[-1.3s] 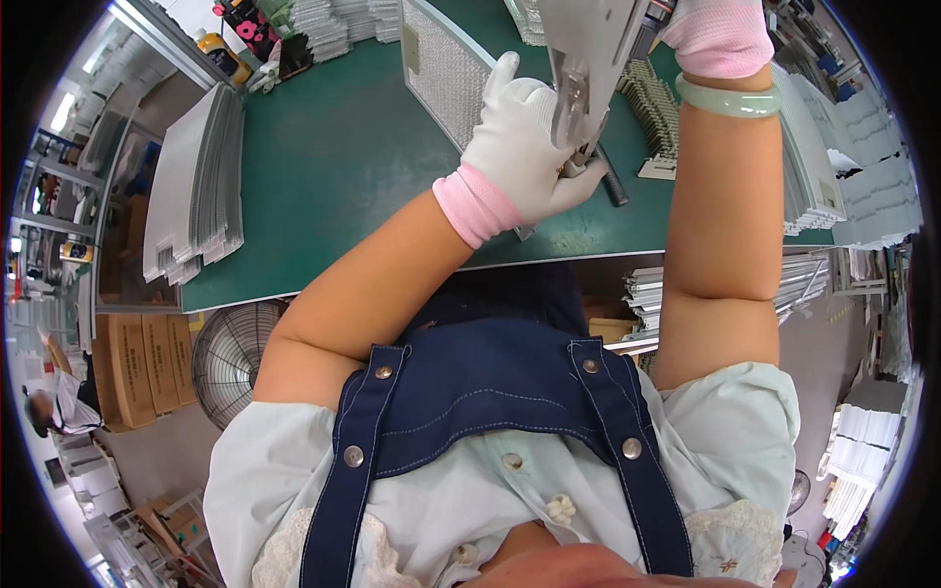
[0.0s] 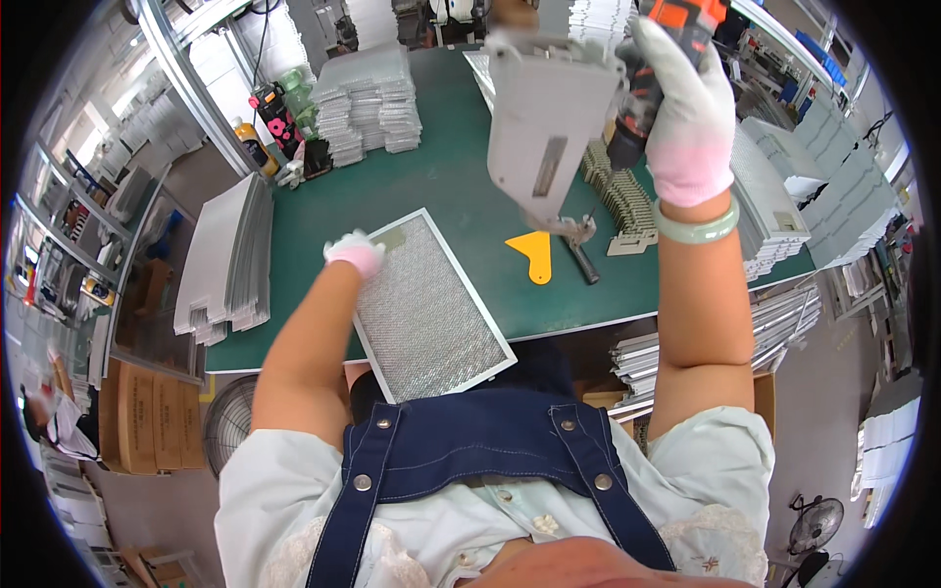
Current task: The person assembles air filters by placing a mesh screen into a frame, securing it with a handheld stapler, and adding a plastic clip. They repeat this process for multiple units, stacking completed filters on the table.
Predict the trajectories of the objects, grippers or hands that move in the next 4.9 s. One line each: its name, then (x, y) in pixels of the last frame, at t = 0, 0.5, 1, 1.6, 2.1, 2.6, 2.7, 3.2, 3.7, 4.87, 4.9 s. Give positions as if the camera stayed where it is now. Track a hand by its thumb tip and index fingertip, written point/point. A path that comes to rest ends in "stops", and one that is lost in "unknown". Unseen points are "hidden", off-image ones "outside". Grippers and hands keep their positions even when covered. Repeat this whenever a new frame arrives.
aluminium-framed mesh filter: (426, 312) (466, 267) (561, 360) (571, 369) (573, 331) (571, 325) (572, 325) (564, 331) (550, 317) (402, 236) (398, 235)
orange power screwdriver with grey screw feeder: (603, 103) (641, 135) (672, 176) (588, 235) (591, 228) (596, 218) (590, 221) (592, 214) (574, 118) (598, 60) (594, 60)
left hand: (382, 247)/(360, 242) (400, 218)/(392, 188) (480, 372)/(486, 351) (508, 374)/(511, 360) (520, 320)/(518, 306) (527, 307)/(534, 280) (529, 308)/(537, 275) (549, 309)/(548, 288) (533, 295)/(516, 275) (341, 310)/(336, 294) (344, 309)/(339, 294)
right hand: (651, 35)/(648, 23) (671, 82)/(678, 79) (741, 101)/(729, 93) (661, 109)/(658, 91) unknown

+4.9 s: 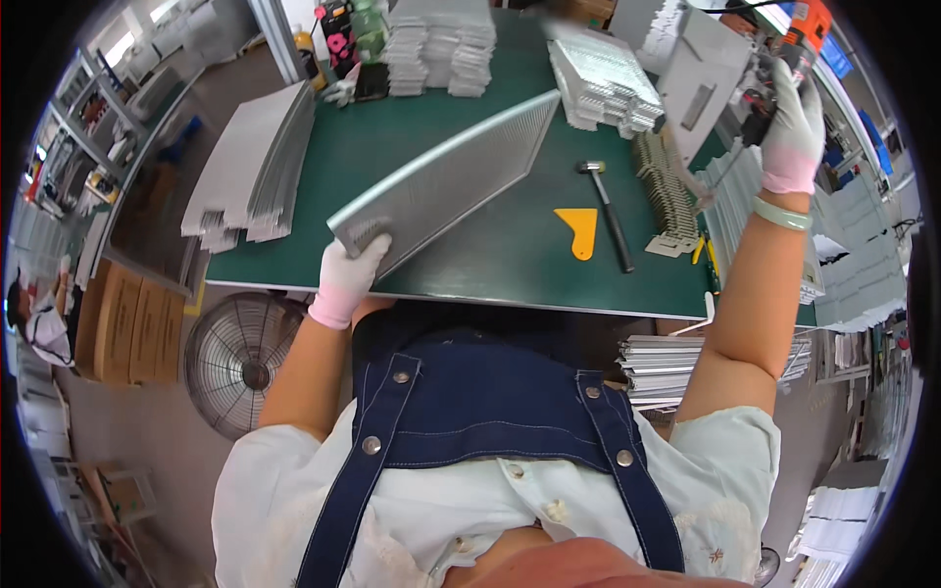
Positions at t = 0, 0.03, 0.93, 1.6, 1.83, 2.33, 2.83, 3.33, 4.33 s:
aluminium-framed mesh filter: (448, 179) (443, 178) (434, 191) (441, 230) (443, 232) (490, 185) (805, 218) (773, 214) (773, 214)
orange power screwdriver with grey screw feeder: (735, 85) (731, 83) (710, 38) (710, 38) (710, 38) (710, 38) (710, 38) (710, 38) (628, 151)
small black-handled mallet: (607, 210) (607, 210) (640, 46) (535, 138) (542, 156) (614, 163) stops
left hand: (380, 239)/(376, 222) (381, 239)/(378, 223) (367, 247)/(362, 235) (441, 312)/(465, 287) (443, 313)/(467, 287) (528, 316)/(550, 255) (564, 131)/(578, 70) (694, 69)/(703, 12) (617, 219)/(634, 159)
right hand: (781, 63)/(777, 54) (781, 68)/(778, 58) (636, 100)/(652, 89) (560, 185)/(570, 177) (567, 190)/(576, 182) (544, 245)/(545, 238) (819, 290)/(825, 282) (832, 223)/(854, 236) (642, 195)/(646, 191)

